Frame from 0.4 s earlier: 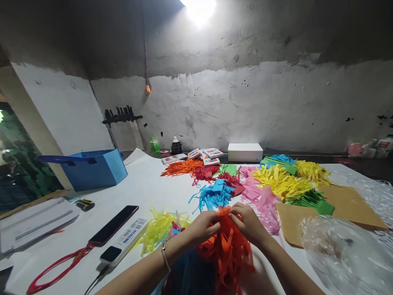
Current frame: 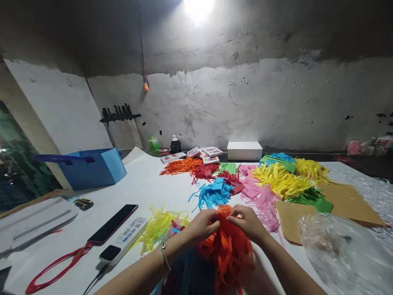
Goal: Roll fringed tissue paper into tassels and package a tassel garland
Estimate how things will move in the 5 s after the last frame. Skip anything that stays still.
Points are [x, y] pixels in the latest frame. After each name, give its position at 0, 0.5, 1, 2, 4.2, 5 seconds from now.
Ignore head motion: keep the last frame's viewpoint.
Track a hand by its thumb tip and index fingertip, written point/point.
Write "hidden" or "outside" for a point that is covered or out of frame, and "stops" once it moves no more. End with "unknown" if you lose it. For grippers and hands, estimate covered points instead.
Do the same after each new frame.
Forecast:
stack of folded orange fringed tissue paper: [227, 239] [226, 241] [226, 241] [227, 241] [183, 187] [183, 188]
orange fringed tissue sheet: hidden hidden hidden hidden [280, 238] outside
left hand: [216, 224]/[215, 228] [217, 226]/[215, 229] [218, 227]/[215, 231] [220, 230]/[215, 232] [190, 180]/[190, 180] [292, 279]/[282, 250]
right hand: [228, 215]/[230, 224] [227, 219]/[228, 226] [232, 221]/[226, 228] [230, 227]/[233, 227] [297, 242]/[290, 235] outside/[319, 274]

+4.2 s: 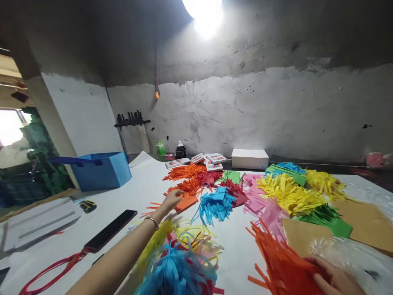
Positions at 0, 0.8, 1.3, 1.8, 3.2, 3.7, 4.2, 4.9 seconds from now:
orange fringed tissue sheet: [287, 264] outside outside outside outside outside outside outside
left hand: [190, 189]/[190, 188] outside/[289, 286] outside outside outside outside outside outside
right hand: [308, 272]/[299, 262] outside outside outside outside outside outside outside

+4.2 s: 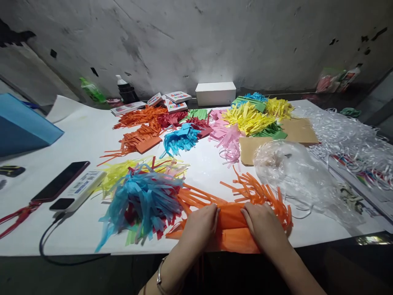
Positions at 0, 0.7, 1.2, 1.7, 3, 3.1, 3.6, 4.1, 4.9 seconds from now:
orange fringed tissue sheet: [232, 217] [230, 216] [225, 218] [234, 219] [232, 216] [232, 216] [235, 221] [232, 217] [237, 224]
left hand: [216, 211]/[216, 218] [218, 218]/[222, 212] [179, 204]/[185, 201] [230, 230]/[231, 231] [229, 225]/[230, 225] [230, 225]/[231, 224] [219, 216]/[220, 220] [224, 220]/[227, 218] [224, 220]/[226, 227]
right hand: [244, 205]/[246, 216] [238, 219]/[236, 225] [241, 220]/[236, 223] [246, 230]/[237, 228] [239, 225]/[235, 222] [239, 224]/[232, 223] [252, 220]/[249, 223] [237, 221]/[235, 229] [253, 226]/[250, 233]

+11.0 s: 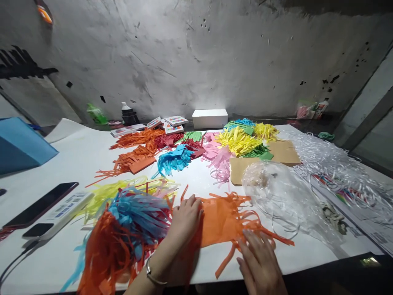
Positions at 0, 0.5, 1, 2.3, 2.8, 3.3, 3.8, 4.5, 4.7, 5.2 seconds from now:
orange fringed tissue sheet: [218, 221] [214, 221] [214, 232] [216, 241] [212, 250] [212, 247] [213, 244] [214, 245] [214, 245] [209, 247]
left hand: [198, 208]/[201, 201] [209, 248]/[214, 248] [206, 244]/[213, 247] [210, 248]/[210, 238] [195, 252]/[200, 259] [194, 245]/[196, 248] [192, 245]/[194, 250] [192, 245]/[193, 250] [193, 245]/[194, 249] [199, 251]/[204, 253]
right hand: [244, 257]/[238, 243] [222, 245]/[217, 232] [228, 246]/[217, 241] [224, 246]/[218, 251] [230, 245]/[227, 255] [230, 240]/[224, 224] [277, 230]/[270, 214] [278, 226]/[275, 210] [277, 231]/[272, 217] [217, 253]/[213, 259]

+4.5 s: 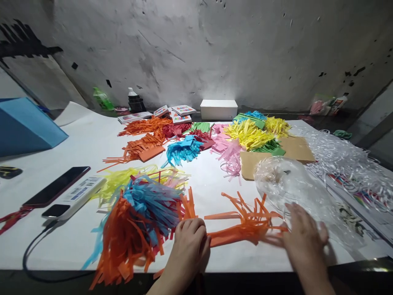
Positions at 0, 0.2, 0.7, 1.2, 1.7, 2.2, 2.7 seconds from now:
orange fringed tissue sheet: [226, 236] [227, 236] [223, 238] [220, 243] [223, 245] [228, 257] [231, 268]
left hand: [204, 234]/[206, 239] [205, 234]/[207, 238] [212, 240]/[217, 243] [215, 240]/[217, 246] [207, 247]/[208, 256] [219, 259]/[220, 263] [216, 264]/[218, 273]
right hand: [292, 222]/[290, 206] [295, 228]/[291, 215] [232, 244]/[227, 249] [225, 246]/[223, 251] [241, 237]/[239, 244] [239, 262]/[238, 266] [249, 262]/[245, 270]

